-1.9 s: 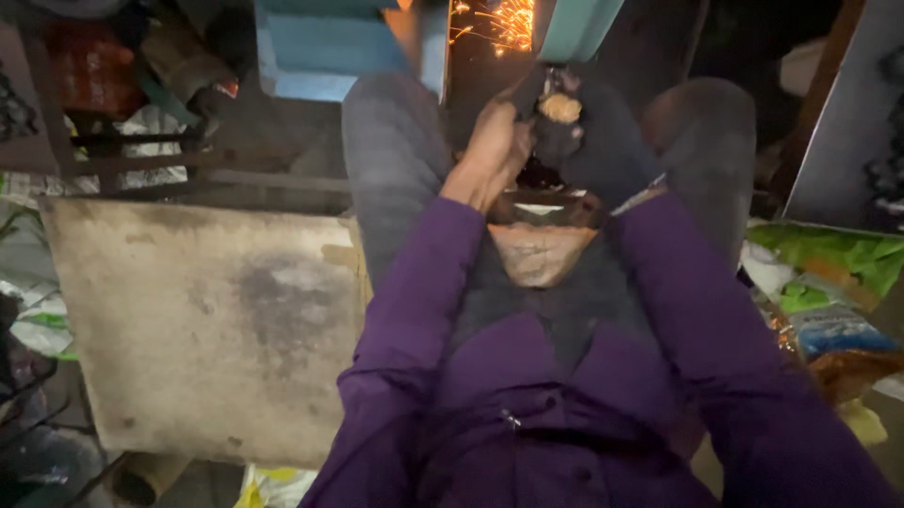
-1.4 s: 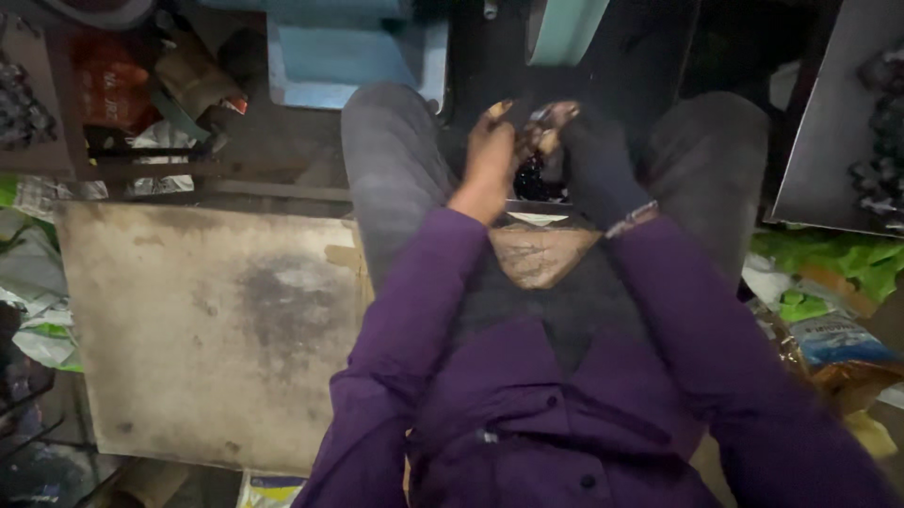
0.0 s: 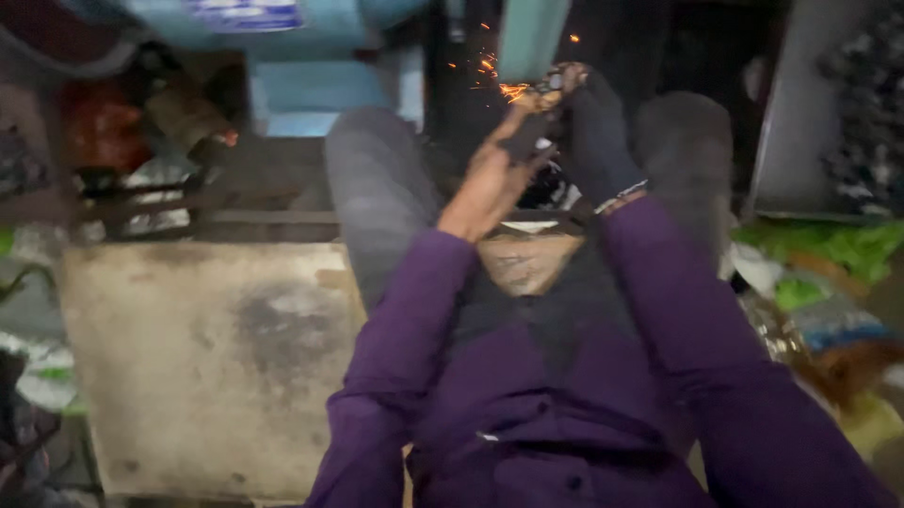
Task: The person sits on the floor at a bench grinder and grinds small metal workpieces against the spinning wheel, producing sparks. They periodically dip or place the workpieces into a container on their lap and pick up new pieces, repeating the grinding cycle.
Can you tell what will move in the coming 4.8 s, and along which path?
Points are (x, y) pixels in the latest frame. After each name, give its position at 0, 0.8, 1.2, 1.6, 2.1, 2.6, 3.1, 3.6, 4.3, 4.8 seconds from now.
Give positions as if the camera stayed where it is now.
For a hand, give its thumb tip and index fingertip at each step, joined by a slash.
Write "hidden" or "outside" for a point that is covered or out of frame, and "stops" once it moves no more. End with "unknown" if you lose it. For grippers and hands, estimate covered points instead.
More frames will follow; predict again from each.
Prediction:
small metal workpiece: hidden hidden (512, 121) (527, 111) (517, 99) (508, 143) (528, 115) (515, 122) hidden hidden
left hand: (514, 143)/(527, 103) (526, 149)/(537, 126) (487, 148)/(493, 116) (504, 148)/(509, 114) (492, 112)/(516, 100) (486, 143)/(484, 109) (510, 159)/(513, 110) (506, 112)/(521, 107) (527, 225)/(545, 203) (496, 142)/(496, 115)
right hand: (567, 68)/(551, 66) (616, 103)/(618, 78) (520, 136)/(511, 151) (524, 126)/(518, 120) (532, 103)/(519, 111) (526, 137)/(514, 135) (524, 142)/(519, 136) (512, 144)/(504, 146) (785, 49)/(807, 15) (526, 138)/(536, 119)

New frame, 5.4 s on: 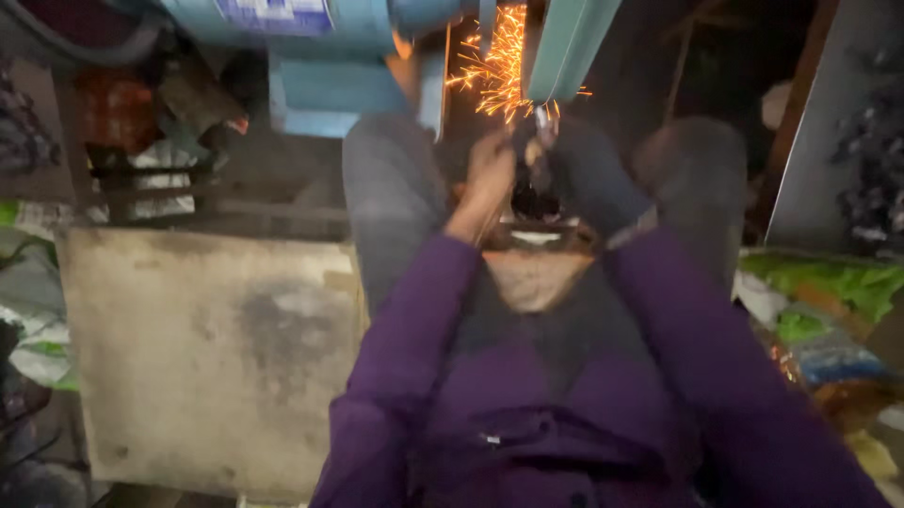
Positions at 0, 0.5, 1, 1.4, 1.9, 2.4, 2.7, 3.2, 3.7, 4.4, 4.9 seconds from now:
small metal workpiece: (544, 121) (549, 119) (527, 155) (572, 116) (537, 115) (576, 100) hidden hidden hidden hidden hidden
small metal workpiece: hidden hidden hidden hidden hidden hidden hidden (518, 159) (545, 118) (543, 115) (555, 118)
left hand: (516, 145)/(534, 134) (526, 130)/(548, 117) (528, 152)/(533, 132) (549, 145)/(559, 114) (521, 135)/(528, 122) (541, 142)/(555, 114) (535, 230)/(550, 201) (511, 161)/(510, 132) (517, 147)/(533, 127) (531, 118)/(556, 110) (532, 134)/(539, 110)
right hand: (546, 125)/(533, 130) (562, 132)/(542, 136) (542, 167)/(534, 151) (588, 120)/(569, 123) (526, 139)/(520, 142) (584, 92)/(572, 96) (857, 55)/(879, 43) (524, 174)/(521, 160) (554, 109)/(541, 121) (540, 148)/(536, 133) (573, 121)/(555, 125)

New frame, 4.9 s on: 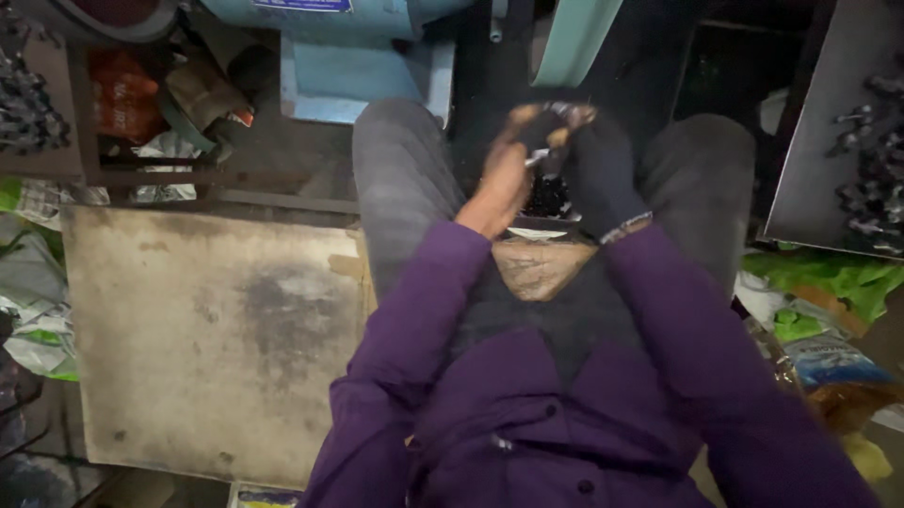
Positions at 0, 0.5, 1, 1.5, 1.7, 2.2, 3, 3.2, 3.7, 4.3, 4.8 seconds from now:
small metal workpiece: (558, 113) (550, 107) (542, 141) hidden hidden hidden hidden hidden hidden hidden hidden
small metal workpiece: hidden hidden hidden hidden hidden (532, 158) (555, 130) (553, 110) (539, 147) (560, 126) (550, 115)
left hand: (535, 129)/(542, 107) (536, 137)/(544, 115) (521, 136)/(538, 120) (561, 243)/(604, 215) (582, 254)/(621, 228) (522, 144)/(521, 117) (536, 132)/(550, 125) (524, 125)/(544, 106) (515, 146)/(528, 120) (533, 162)/(544, 116) (531, 124)/(546, 111)
right hand: (576, 114)/(558, 119) (543, 139)/(529, 144) (546, 155)/(562, 151) (781, 116)/(794, 99) (846, 113)/(863, 80) (534, 165)/(524, 170) (552, 141)/(542, 138) (557, 126)/(545, 125) (551, 154)/(547, 142) (553, 157)/(546, 151) (539, 135)/(530, 140)

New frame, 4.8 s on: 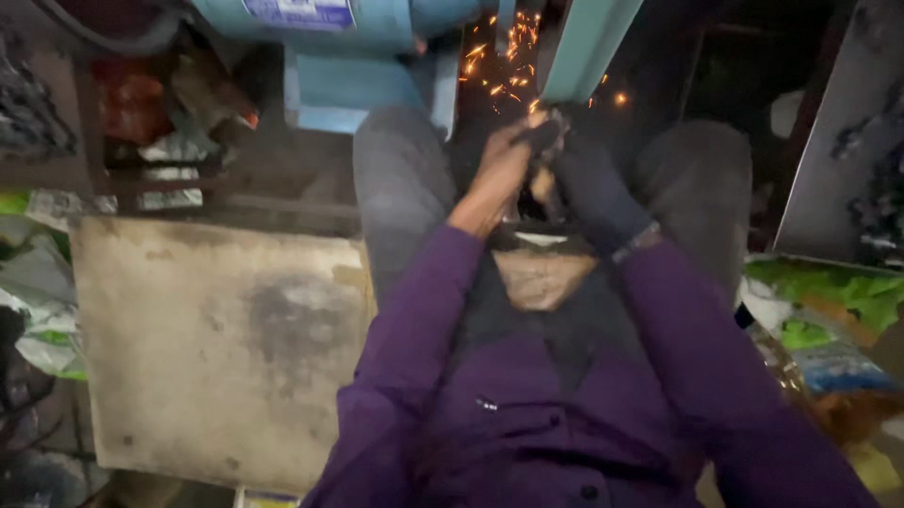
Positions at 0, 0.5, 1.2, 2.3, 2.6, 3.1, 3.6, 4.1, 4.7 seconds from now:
small metal workpiece: (557, 124) (546, 148) hidden hidden hidden hidden hidden hidden hidden
small metal workpiece: hidden hidden hidden (564, 125) (556, 152) (560, 128) (587, 111) (563, 112) (576, 105)
left hand: (536, 132)/(552, 119) (520, 147)/(535, 125) (579, 263)/(622, 228) (531, 163)/(536, 132) (540, 135)/(560, 133) (538, 154)/(549, 131) (565, 162)/(577, 120) (539, 148)/(550, 126) (540, 148)/(560, 117)
right hand: (545, 146)/(536, 151) (556, 154)/(559, 132) outside (559, 138)/(548, 132) (564, 152)/(549, 154) (569, 145)/(568, 136) (607, 103)/(587, 115) (548, 147)/(547, 158) (590, 105)/(578, 104)

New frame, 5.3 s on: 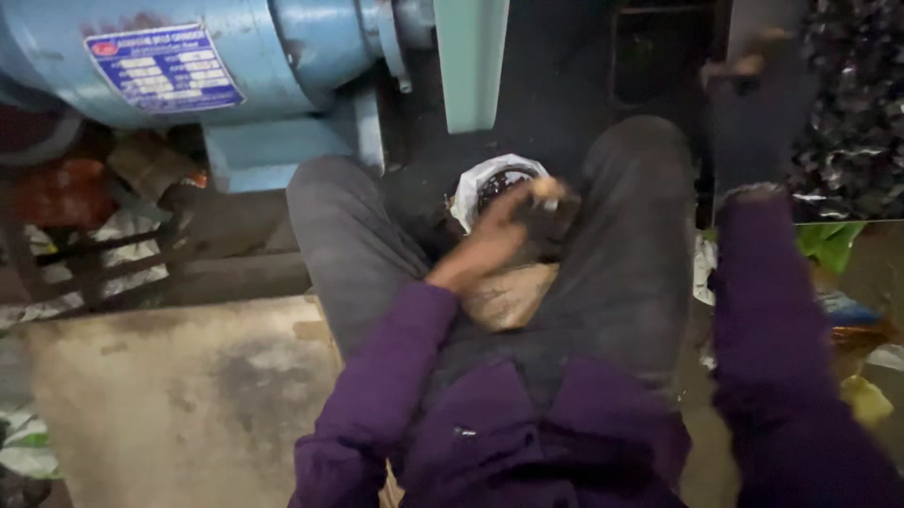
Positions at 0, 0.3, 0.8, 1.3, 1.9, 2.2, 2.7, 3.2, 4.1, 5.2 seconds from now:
small metal workpiece: hidden (485, 177) (482, 136) (485, 161) (489, 158) (502, 129) (477, 133) (477, 170) hidden hidden
left hand: (520, 230)/(539, 180) (464, 181)/(453, 141) (464, 166)/(475, 149) (464, 162)/(488, 147) (462, 187)/(472, 151) (492, 166)/(505, 139) (469, 167)/(483, 147) (456, 172)/(468, 146) (518, 207)/(540, 166) (466, 169)/(472, 138)
right hand: (718, 79)/(734, 57) (493, 178)/(489, 177) (487, 147)/(480, 158) (495, 168)/(480, 173) (485, 181)/(488, 175) (513, 131)/(500, 134) (476, 172)/(468, 170) (483, 192)/(489, 171) (678, 67)/(683, 60) (486, 173)/(486, 153)

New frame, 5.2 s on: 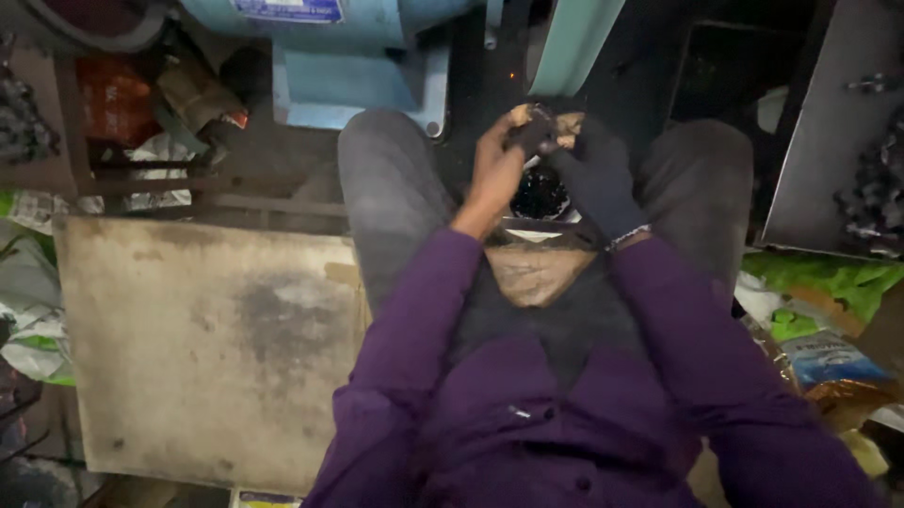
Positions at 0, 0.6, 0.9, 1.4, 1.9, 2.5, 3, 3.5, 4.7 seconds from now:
small metal workpiece: (544, 119) (547, 119) (536, 156) (554, 126) (540, 138) (601, 159) hidden hidden hidden
small metal workpiece: hidden hidden hidden hidden hidden hidden hidden (528, 158) (537, 113)
left hand: (524, 144)/(536, 114) (524, 160)/(540, 118) (514, 146)/(518, 116) (533, 166)/(541, 115) (520, 143)/(539, 125) (559, 254)/(609, 215) (549, 148)/(556, 126) (508, 148)/(512, 120) (515, 121)/(537, 113)
right hand: (547, 150)/(550, 130) (548, 149)/(540, 142) (554, 143)/(543, 140) (547, 161)/(545, 149) (531, 176)/(530, 170) (768, 82)/(764, 87) (590, 119)/(586, 109) (529, 161)/(522, 165) (553, 113)/(539, 130)

